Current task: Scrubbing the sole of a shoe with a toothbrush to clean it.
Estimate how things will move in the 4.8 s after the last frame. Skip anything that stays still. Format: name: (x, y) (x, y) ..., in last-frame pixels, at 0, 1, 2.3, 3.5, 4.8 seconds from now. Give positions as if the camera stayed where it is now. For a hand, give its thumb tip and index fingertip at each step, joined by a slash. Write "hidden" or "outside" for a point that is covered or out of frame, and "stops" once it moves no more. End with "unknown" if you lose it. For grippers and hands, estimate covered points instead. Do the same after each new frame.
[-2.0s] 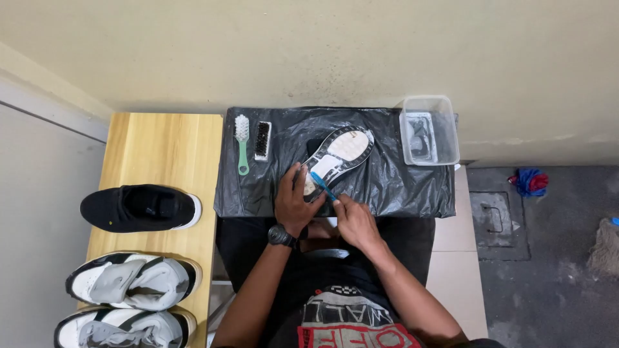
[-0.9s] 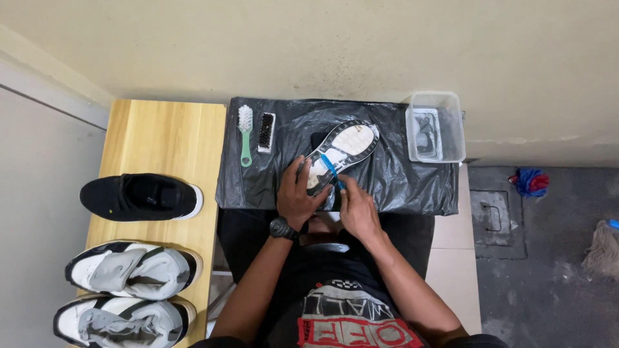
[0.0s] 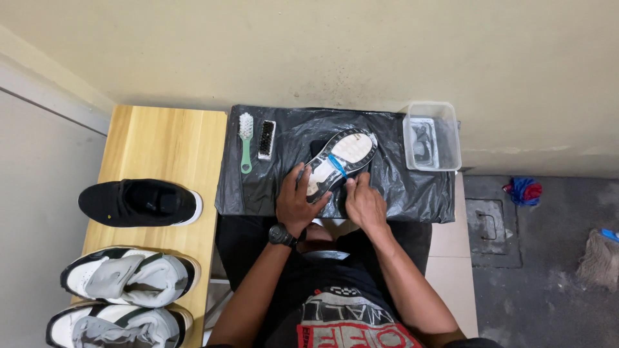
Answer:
blue toothbrush: (341, 170) (328, 181) (332, 179) (325, 191) (331, 187)
right hand: (352, 180)/(355, 186) (337, 190)/(339, 200) (341, 189)/(345, 194) (333, 199)/(335, 210) (339, 199)/(340, 207)

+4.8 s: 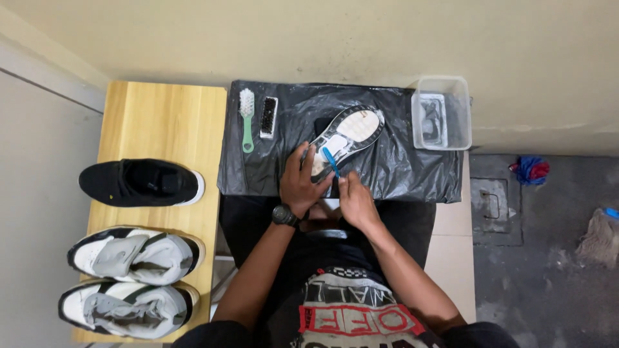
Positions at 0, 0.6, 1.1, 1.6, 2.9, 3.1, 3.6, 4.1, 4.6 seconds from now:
blue toothbrush: (334, 165) (339, 182) (334, 161) (334, 166) (337, 171) (344, 180) (334, 161) (337, 167) (340, 173)
right hand: (342, 178)/(343, 186) (350, 200)/(344, 212) (344, 175)/(341, 190) (346, 180)/(345, 195) (352, 184)/(351, 200) (361, 193)/(362, 207) (346, 175)/(346, 188) (349, 180)/(348, 194) (355, 186)/(357, 202)

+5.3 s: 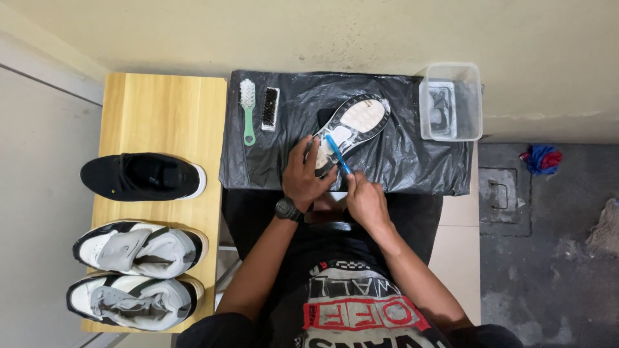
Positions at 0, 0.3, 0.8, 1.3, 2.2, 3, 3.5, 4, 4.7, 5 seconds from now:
blue toothbrush: (339, 156) (342, 177) (340, 152) (338, 157) (341, 142) (340, 170) (342, 143) (339, 167) (341, 168) (342, 162)
right hand: (350, 173)/(351, 187) (358, 193)/(361, 206) (349, 170)/(354, 184) (351, 173)/(354, 187) (351, 160)/(354, 171) (356, 184)/(358, 198) (353, 161)/(356, 174) (350, 181)/(351, 191) (355, 184)/(351, 194) (354, 179)/(352, 187)

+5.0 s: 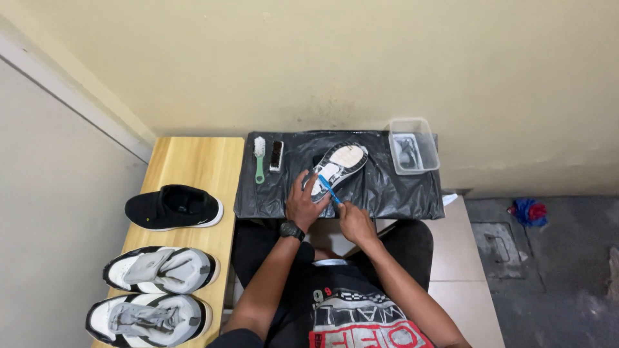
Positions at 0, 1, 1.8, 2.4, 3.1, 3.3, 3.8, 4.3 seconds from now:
blue toothbrush: (331, 190) (330, 186) (332, 169) (344, 171) (336, 163) (334, 161) (353, 166) (340, 161)
left hand: (329, 193)/(317, 174) (328, 187)/(315, 169) (327, 184)/(314, 165) (327, 178)/(315, 162) (337, 171)/(315, 156) stops
right hand: (342, 203)/(341, 212) (339, 197)/(340, 208) (342, 183)/(345, 193) (359, 184)/(358, 186) (350, 171)/(351, 174) (349, 167)/(349, 172) (369, 171)/(372, 175) (353, 164)/(355, 169)

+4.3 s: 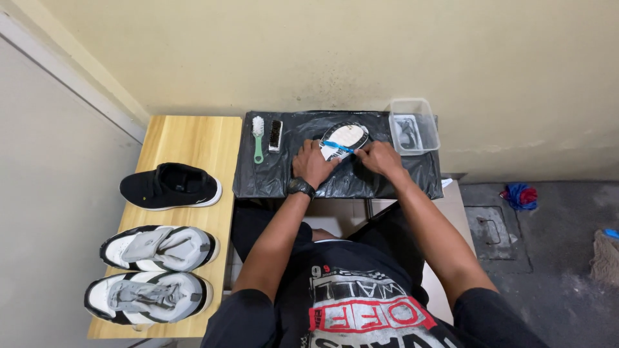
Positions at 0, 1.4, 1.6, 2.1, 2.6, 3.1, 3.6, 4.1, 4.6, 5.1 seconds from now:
blue toothbrush: (343, 148) (340, 147) (335, 144) (354, 151) (342, 148) (344, 143) (358, 146) (338, 148) (351, 151) (353, 150)
right hand: (357, 151)/(358, 157) (354, 151)/(357, 156) (347, 151)/(352, 157) (371, 153)/(375, 156) (355, 150)/(359, 157) (361, 147)/(364, 154) (378, 146)/(381, 152) (352, 151)/(357, 160) (369, 156)/(376, 160) (371, 154)/(375, 159)

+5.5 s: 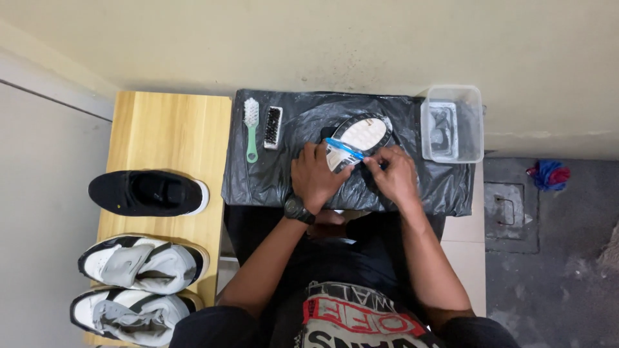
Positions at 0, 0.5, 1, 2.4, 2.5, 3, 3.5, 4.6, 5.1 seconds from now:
blue toothbrush: (349, 151) (369, 162) (357, 154) (362, 160) (358, 156) (355, 152) (377, 162) (368, 163) (380, 172)
right hand: (366, 160)/(373, 163) (390, 174)/(398, 176) (376, 164)/(385, 167) (383, 168)/(387, 171) (379, 166)/(384, 168) (375, 162)/(380, 164) (403, 169)/(407, 172) (390, 173)/(395, 175) (393, 193)/(390, 190)

